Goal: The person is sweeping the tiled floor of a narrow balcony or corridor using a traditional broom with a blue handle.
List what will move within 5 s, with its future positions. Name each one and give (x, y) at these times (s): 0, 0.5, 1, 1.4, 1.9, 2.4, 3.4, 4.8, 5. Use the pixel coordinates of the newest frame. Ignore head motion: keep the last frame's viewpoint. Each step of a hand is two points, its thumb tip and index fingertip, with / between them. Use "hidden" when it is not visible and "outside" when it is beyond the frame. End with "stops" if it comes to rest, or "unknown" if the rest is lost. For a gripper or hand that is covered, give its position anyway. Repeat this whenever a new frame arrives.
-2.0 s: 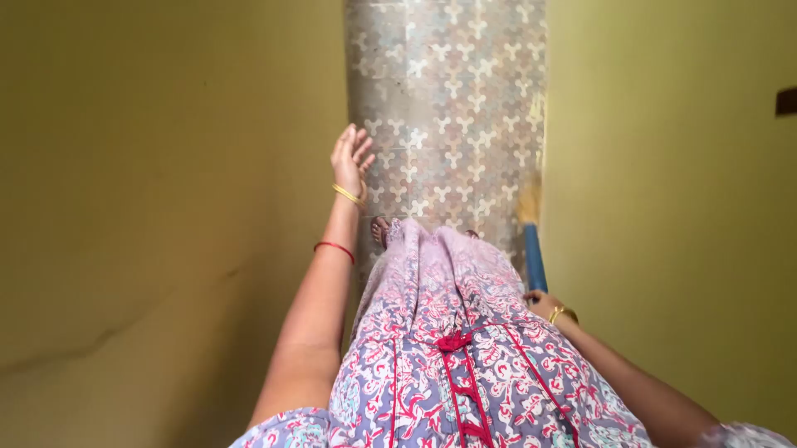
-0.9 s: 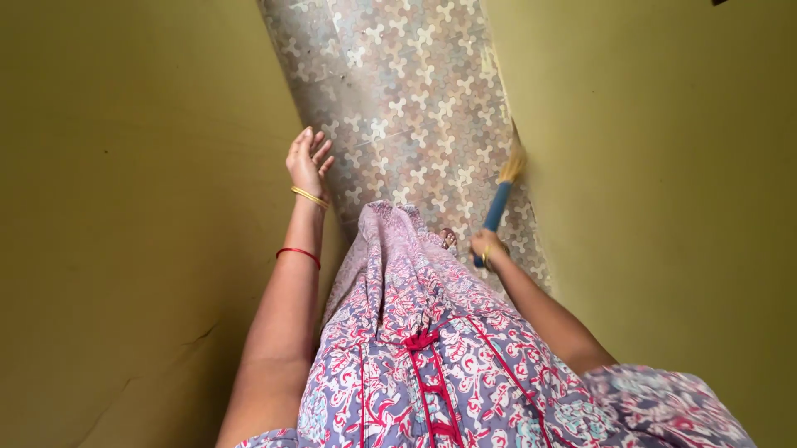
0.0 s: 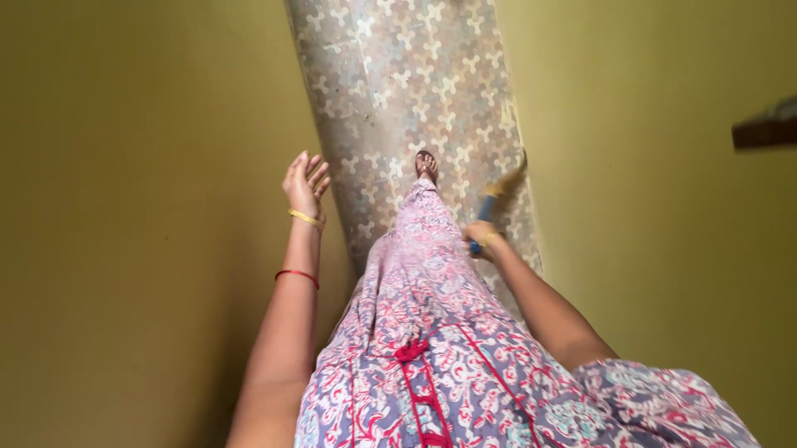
grass broom with blue handle: (489, 199) (466, 102) (436, 88) (524, 111) (406, 71) (422, 229) (455, 196) (380, 110) (409, 206)
left hand: (303, 157)/(306, 152) (314, 141)/(317, 137) (328, 163)/(329, 159) (327, 175)/(328, 169) (319, 181)/(319, 174) (328, 197)/(327, 190) (331, 160)/(331, 155) (324, 170)/(324, 165) (326, 175)/(325, 170)
right hand: (463, 233)/(461, 234) (493, 202)/(486, 194) (465, 151)/(458, 147) (510, 164)/(510, 162) (478, 140)/(470, 139) (487, 181)/(484, 176) (538, 153)/(535, 157) (472, 140)/(472, 144) (493, 184)/(494, 182)

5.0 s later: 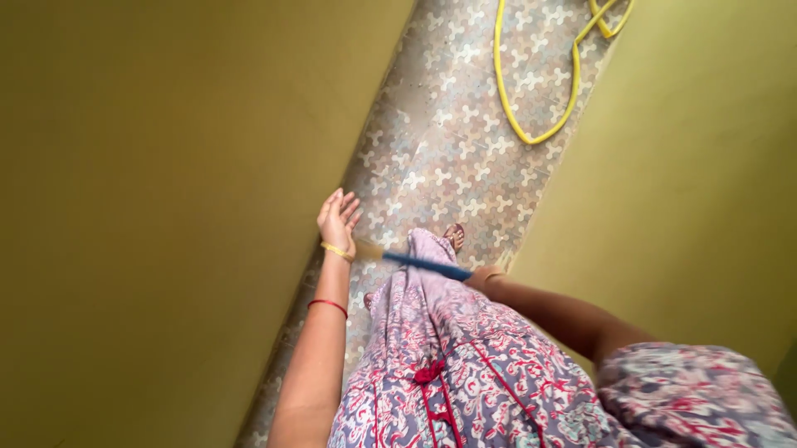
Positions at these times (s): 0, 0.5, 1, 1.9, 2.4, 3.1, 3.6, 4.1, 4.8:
grass broom with blue handle: (391, 256) (423, 165) (422, 222) (491, 197) (425, 181) (465, 246) (452, 147) (489, 261) (455, 96)
left hand: (337, 196)/(341, 189) (332, 205)/(336, 199) (347, 184)/(352, 179) (357, 138)/(362, 135) (337, 93)/(344, 94) (349, 104)/(355, 102) (352, 111)/(359, 110) (351, 100)/(356, 100) (344, 119)/(348, 117)
right hand: (468, 289)/(471, 287) (482, 216)/(485, 208) (509, 273)/(498, 273) (498, 300)/(497, 282) (397, 214)/(400, 205) (429, 258)/(431, 260) (452, 212)/(453, 204) (466, 267)/(470, 271) (489, 156)/(485, 148)

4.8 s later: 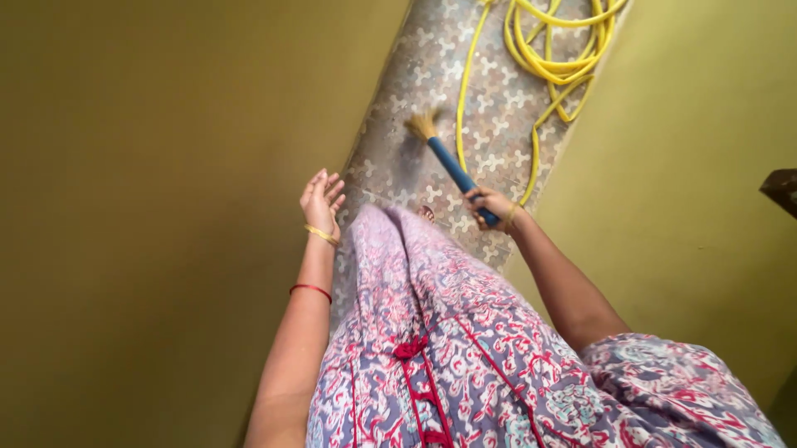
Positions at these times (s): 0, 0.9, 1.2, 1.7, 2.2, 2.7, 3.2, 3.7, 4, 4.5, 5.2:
grass broom with blue handle: (436, 146) (411, 195) (429, 130) (445, 238) (440, 151) (427, 187) (421, 173) (431, 156) (408, 128) (423, 129) (441, 46)
left hand: (322, 177)/(326, 171) (313, 224)/(316, 217) (330, 217)/(332, 213) (342, 197)/(344, 194) (333, 181)/(337, 172) (333, 194)/(336, 186) (331, 187)/(334, 181) (341, 151)/(344, 147) (376, 130)/(379, 130) (370, 70)/(378, 69) (411, 127)/(412, 138)
right hand: (470, 207)/(466, 197) (491, 218)/(489, 215) (500, 187)/(491, 187) (540, 250)/(536, 251) (520, 227)/(514, 224) (514, 215)/(508, 214) (506, 238)/(496, 234) (489, 228)/(476, 218) (455, 214)/(447, 204) (429, 218)/(429, 209) (421, 162)/(421, 154)

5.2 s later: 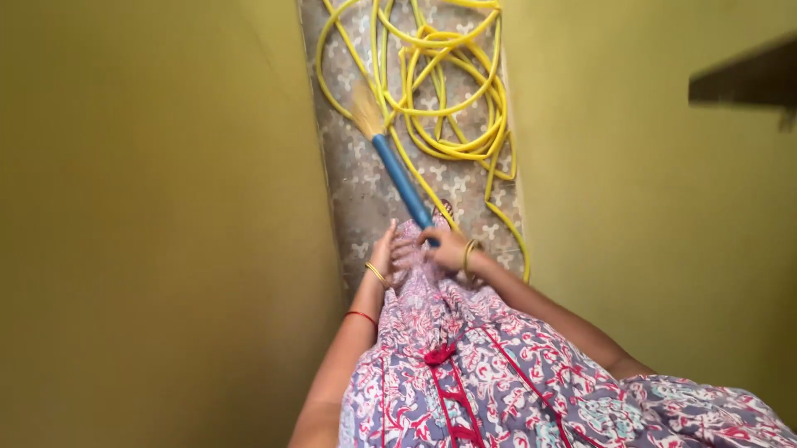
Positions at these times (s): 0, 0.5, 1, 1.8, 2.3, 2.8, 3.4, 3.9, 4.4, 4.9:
grass broom with blue handle: (382, 147) (328, 142) (361, 191) (364, 210) (366, 215) (363, 211) (349, 196) (361, 204) (378, 217) (376, 216)
yellow hose: (442, 97) (442, 97) (442, 97) (442, 97) (455, 97) (459, 98) (455, 92) (498, 139) (498, 143) (511, 134)
left hand: (395, 223)/(402, 230) (369, 206)/(371, 211) (434, 271)/(425, 269) (502, 318)/(468, 309) (526, 343)/(486, 333) (509, 335)/(465, 328) (456, 303)/(439, 298) (440, 302)/(430, 298) (484, 313)/(462, 304) (515, 327)/(477, 319)
right hand: (423, 256)/(418, 244) (441, 286)/(438, 272) (477, 315)/(479, 323) (421, 205)/(422, 170) (432, 179)/(422, 148) (430, 168)/(415, 137) (445, 149)/(429, 117) (543, 263)/(540, 254) (473, 184)/(470, 179) (442, 163)/(458, 130)

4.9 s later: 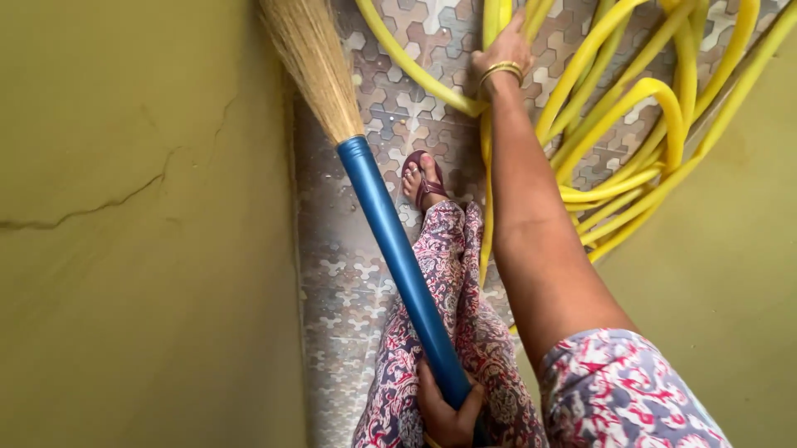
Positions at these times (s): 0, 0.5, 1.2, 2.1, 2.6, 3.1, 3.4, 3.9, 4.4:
grass broom with blue handle: (357, 156) (352, 137) (378, 65) (402, 45) (394, 228) (457, 81) (435, 56) (426, 163) (426, 50)
yellow hose: (604, 124) (614, 188) (583, 175) stops
left hand: (476, 385)/(440, 348) (435, 292)/(419, 279) (432, 236)/(420, 219) (111, 399)/(10, 430) outside (23, 361)/outside outside (275, 404)/outside (360, 304)/(276, 294)
right hand: (478, 57)/(527, 8) outside (481, 220)/(490, 196) (501, 186)/(497, 189) (517, 264)/(524, 245) (612, 106)/(598, 70) (580, 147)/(578, 100) (549, 178)/(542, 167) (593, 125)/(551, 93)

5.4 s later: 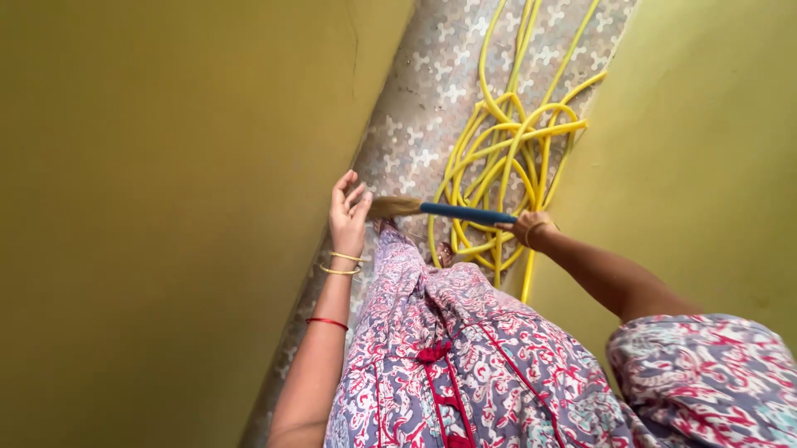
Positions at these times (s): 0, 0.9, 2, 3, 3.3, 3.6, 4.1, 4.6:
grass broom with blue handle: (428, 208) (478, 167) (450, 112) (453, 135) (419, 188) (425, 75) (427, 174) (442, 78)
left hand: (368, 198)/(350, 175) (362, 171)/(354, 148) (359, 168)/(348, 149) (377, 140)/(372, 121) (373, 145)/(369, 127) (368, 151)/(362, 132) (359, 144)/(353, 128) (358, 119)/(352, 104)
right hand: (519, 228)/(496, 222) (539, 210)/(536, 203) (489, 180)/(500, 187) (464, 234)/(461, 220) (418, 201)/(412, 204) (405, 137)/(413, 125) (413, 187)/(415, 182) (426, 166)/(428, 153)

